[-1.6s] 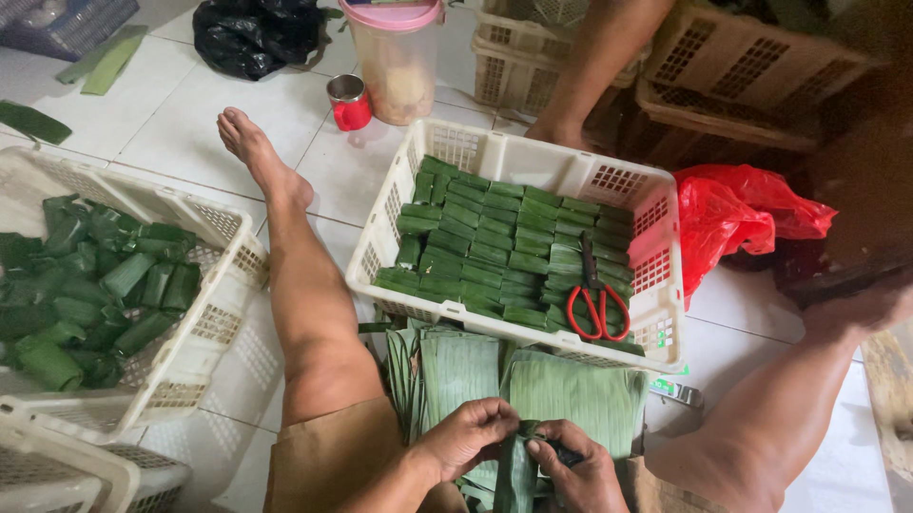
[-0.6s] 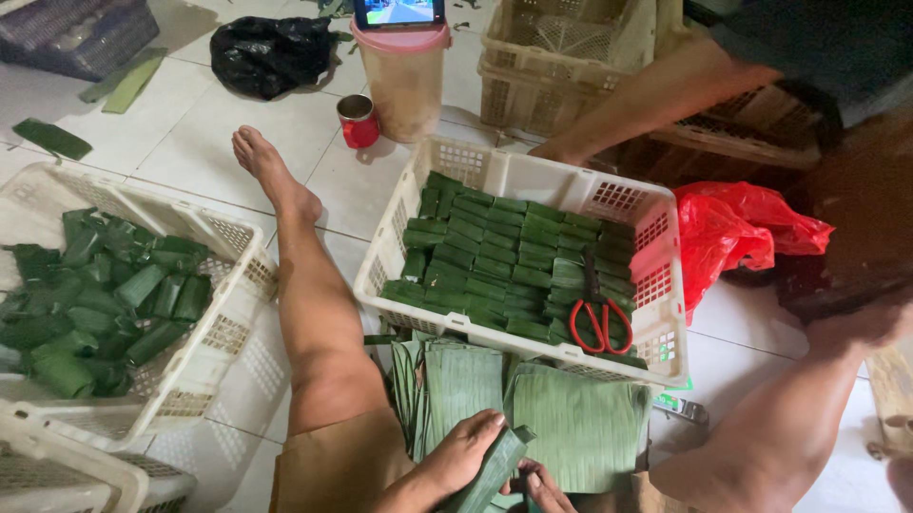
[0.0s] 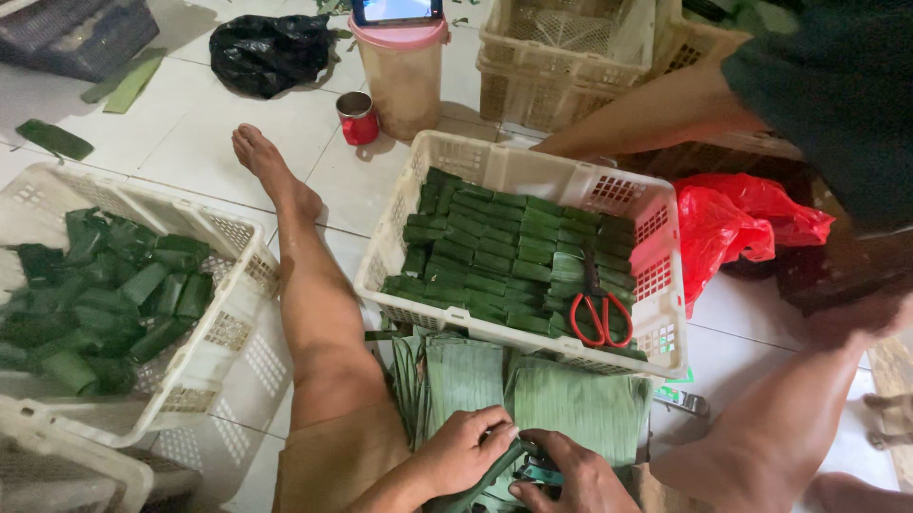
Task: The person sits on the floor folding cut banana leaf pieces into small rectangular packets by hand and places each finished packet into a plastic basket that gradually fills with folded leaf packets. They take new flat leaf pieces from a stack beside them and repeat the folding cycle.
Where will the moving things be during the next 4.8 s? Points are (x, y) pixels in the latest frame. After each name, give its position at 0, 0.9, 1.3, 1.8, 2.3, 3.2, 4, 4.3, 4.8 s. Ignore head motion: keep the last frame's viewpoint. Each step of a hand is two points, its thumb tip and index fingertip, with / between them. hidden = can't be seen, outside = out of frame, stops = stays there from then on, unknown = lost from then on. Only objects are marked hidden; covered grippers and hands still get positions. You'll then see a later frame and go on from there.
folded banana leaf packet: (485, 477) (487, 486) (534, 403) (526, 466) (520, 490) (525, 497) (509, 478) (496, 480) (490, 495)
small teal and black stapler: (536, 472) (555, 446) (579, 452) (586, 471) (571, 464) (570, 502) (570, 468) (533, 500) (528, 488)
left hand: (515, 430)/(507, 436) (511, 431)/(518, 449) (491, 396)/(517, 376) (529, 476)/(531, 430) (515, 465)/(520, 460) (532, 500)/(524, 470) (511, 438)/(516, 445) (505, 435)/(507, 445) (510, 451)/(506, 452)
right hand: (518, 489)/(525, 425) (538, 452)/(544, 402) (556, 452)/(561, 421) (560, 465)/(558, 436) (543, 457)/(543, 453) (543, 491)/(538, 477) (545, 450)/(542, 454) (517, 482)/(519, 458) (508, 498)/(520, 444)

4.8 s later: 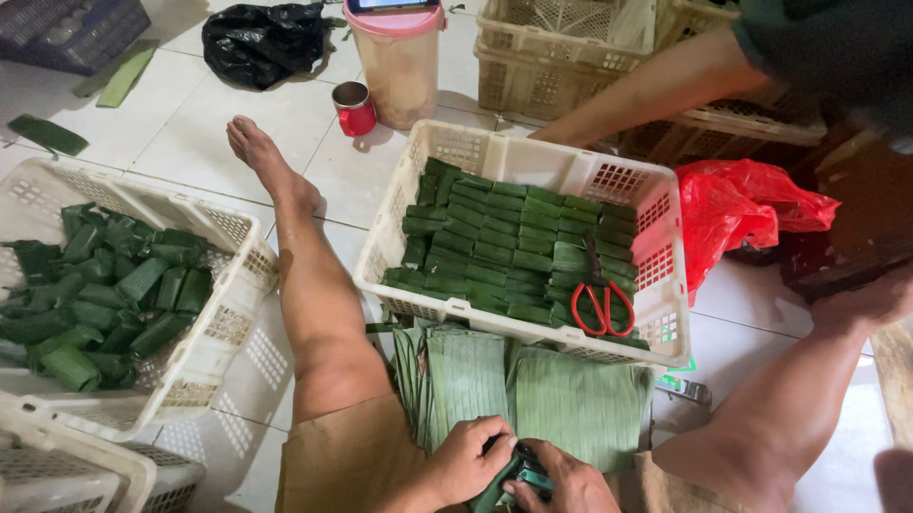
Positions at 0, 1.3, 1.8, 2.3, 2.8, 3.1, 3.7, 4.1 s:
folded banana leaf packet: (494, 484) (335, 341) hidden hidden hidden hidden hidden hidden
small teal and black stapler: (531, 477) (554, 432) (513, 405) (555, 413) (557, 372) (553, 346) (545, 295) hidden
dark green banana leaf strip: hidden (473, 399) (473, 399) (504, 404) (494, 412) (493, 403) (493, 406) (515, 417)
small banana leaf roll: hidden hidden hidden (569, 264) (569, 264) (543, 269) (523, 288) (510, 411)
left hand: (512, 441)/(508, 442) (306, 325)/(330, 315) (333, 346)/(343, 337) (479, 381)/(477, 362) (488, 391)/(483, 404) (487, 397)/(480, 404) (485, 393)/(489, 385) (502, 383)/(510, 389)
right hand: (511, 487)/(523, 434) (533, 425)/(544, 423) (499, 408)/(513, 407) (536, 409)/(543, 398) (538, 362)/(537, 348) (536, 277)/(533, 264) (536, 309)/(536, 280) (520, 432)/(521, 403)

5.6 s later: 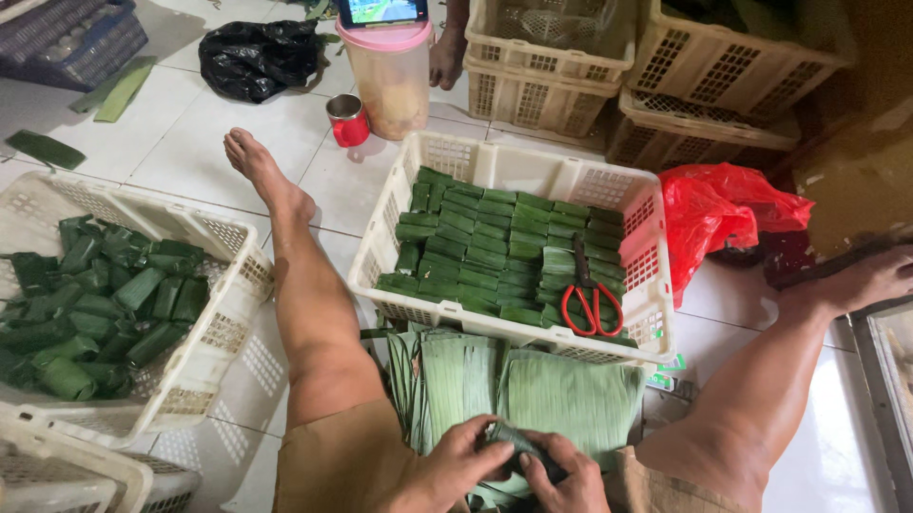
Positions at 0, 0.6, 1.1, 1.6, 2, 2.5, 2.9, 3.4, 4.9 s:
small teal and black stapler: (551, 467) (576, 452) (598, 458) (572, 432) (567, 435) (556, 450) (544, 448) (573, 457) (565, 460)
dark green banana leaf strip: (514, 446) (535, 438) (566, 420) (536, 416) hidden hidden hidden hidden hidden
light green banana leaf wrapper: (459, 385) (459, 385) (459, 385) (504, 420) (522, 428) (512, 416) (510, 427) (521, 441) (519, 474)
left hand: (501, 440)/(511, 434) (503, 405)/(505, 421) (517, 402)/(512, 404) (497, 395)/(507, 395) (531, 434)/(533, 403) (518, 421)/(522, 405) (517, 427)/(520, 395) (520, 444)/(524, 414) (510, 424)/(516, 429)
right hand: (526, 458)/(527, 433) (544, 444)/(543, 428) (576, 423)/(578, 413) (548, 420)/(555, 410) (537, 434)/(536, 422) (531, 441)/(530, 412) (518, 450)/(534, 409) (546, 433)/(546, 418) (536, 448)/(537, 437)

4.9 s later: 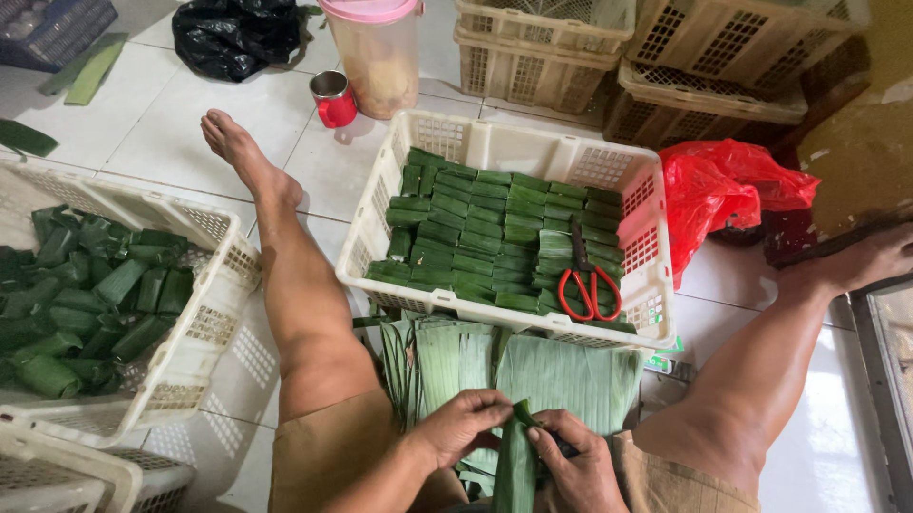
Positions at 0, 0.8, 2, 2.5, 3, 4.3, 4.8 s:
small teal and black stapler: (562, 445) (572, 431) (521, 469) (549, 451) (573, 436) (538, 463) (550, 465)
light green banana leaf wrapper: (516, 459) (520, 460) (500, 473) (495, 455) (504, 406) (512, 458) (508, 453)
left hand: (507, 410)/(514, 415) (521, 404)/(530, 421) (511, 441)/(505, 440) (495, 428)/(495, 430) (450, 367)/(497, 370) (502, 449)/(504, 441) (498, 443)/(498, 438)
right hand: (534, 433)/(535, 423) (547, 415)/(549, 415) (524, 460)/(531, 411) (526, 451)/(522, 408) (549, 440)/(552, 399) (536, 437)/(537, 429) (526, 456)/(525, 447)

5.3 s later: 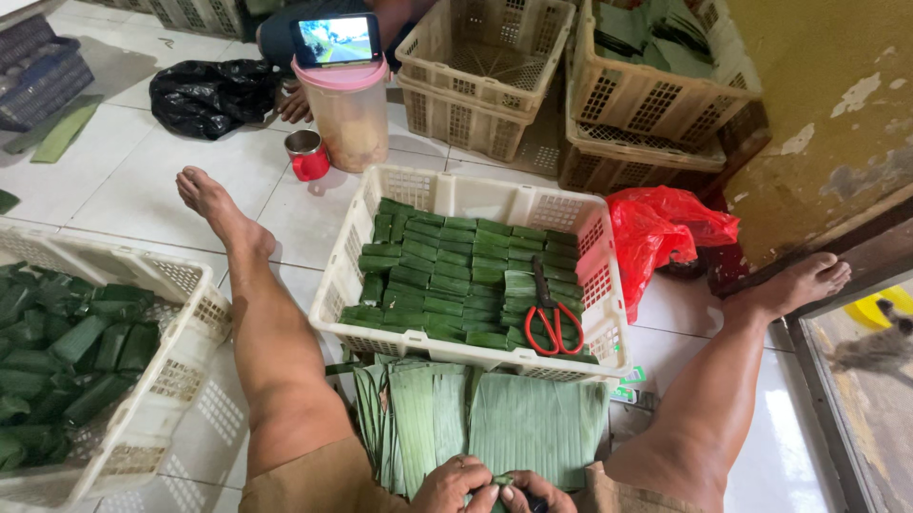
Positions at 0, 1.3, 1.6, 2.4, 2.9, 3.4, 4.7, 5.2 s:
small teal and black stapler: (534, 502) (527, 491) (521, 500) outside (533, 483) (510, 467) (483, 470) (550, 332)
light green banana leaf wrapper: (498, 493) (474, 500) (470, 508) outside (339, 447) (23, 394) stops
green banana leaf strip: hidden hidden hidden hidden hidden (419, 428) (450, 436) (453, 433)
left hand: (492, 490)/(481, 488) (483, 453)/(485, 464) (486, 460)/(488, 468) (477, 489)/(473, 489) (339, 406)/(351, 404) (378, 410)/(385, 407) (444, 430)/(450, 433) (450, 433)/(442, 446)
right hand: (504, 486)/(502, 480) (507, 512)/(513, 444) outside/(507, 454) outside/(494, 499) (512, 486)/(527, 455) (488, 466)/(502, 449) (471, 468)/(470, 435) (544, 326)/(543, 316)

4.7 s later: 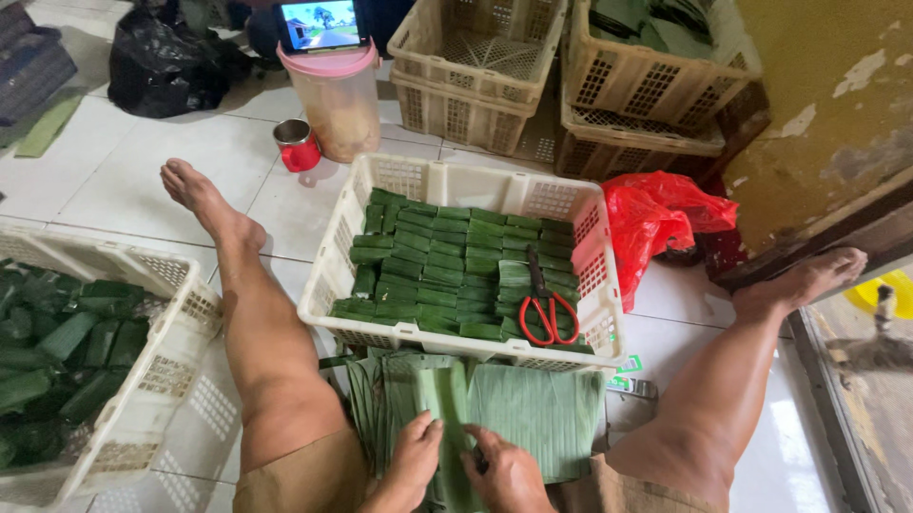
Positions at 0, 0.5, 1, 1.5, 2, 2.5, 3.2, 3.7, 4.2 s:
small teal and black stapler: (479, 460) (546, 321) (523, 314) (499, 305) (525, 381) (552, 461) (541, 493) (520, 479) (538, 448)
green banana leaf strip: (447, 427) (451, 424) (455, 421) (459, 427) (479, 434) (503, 433) (496, 458) (487, 479) (508, 424)
small banana leaf roll: hidden (480, 282) (482, 273) (476, 291) (480, 440) hidden hidden hidden hidden
left hand: (441, 421)/(447, 424) (448, 424)/(439, 437) (457, 427)/(453, 435) (451, 426)/(455, 427) (473, 423)/(484, 422) (493, 443)/(504, 425) (462, 437)/(489, 444) (494, 479)/(471, 474) (469, 431)/(455, 440)
right hand: (468, 459)/(467, 426) (539, 316)/(538, 306) (484, 279)/(481, 276) (485, 317)/(481, 280) (506, 463)/(493, 433) (523, 443)/(530, 435) (511, 479)/(514, 452) (502, 493)/(498, 462) (515, 422)/(520, 418)

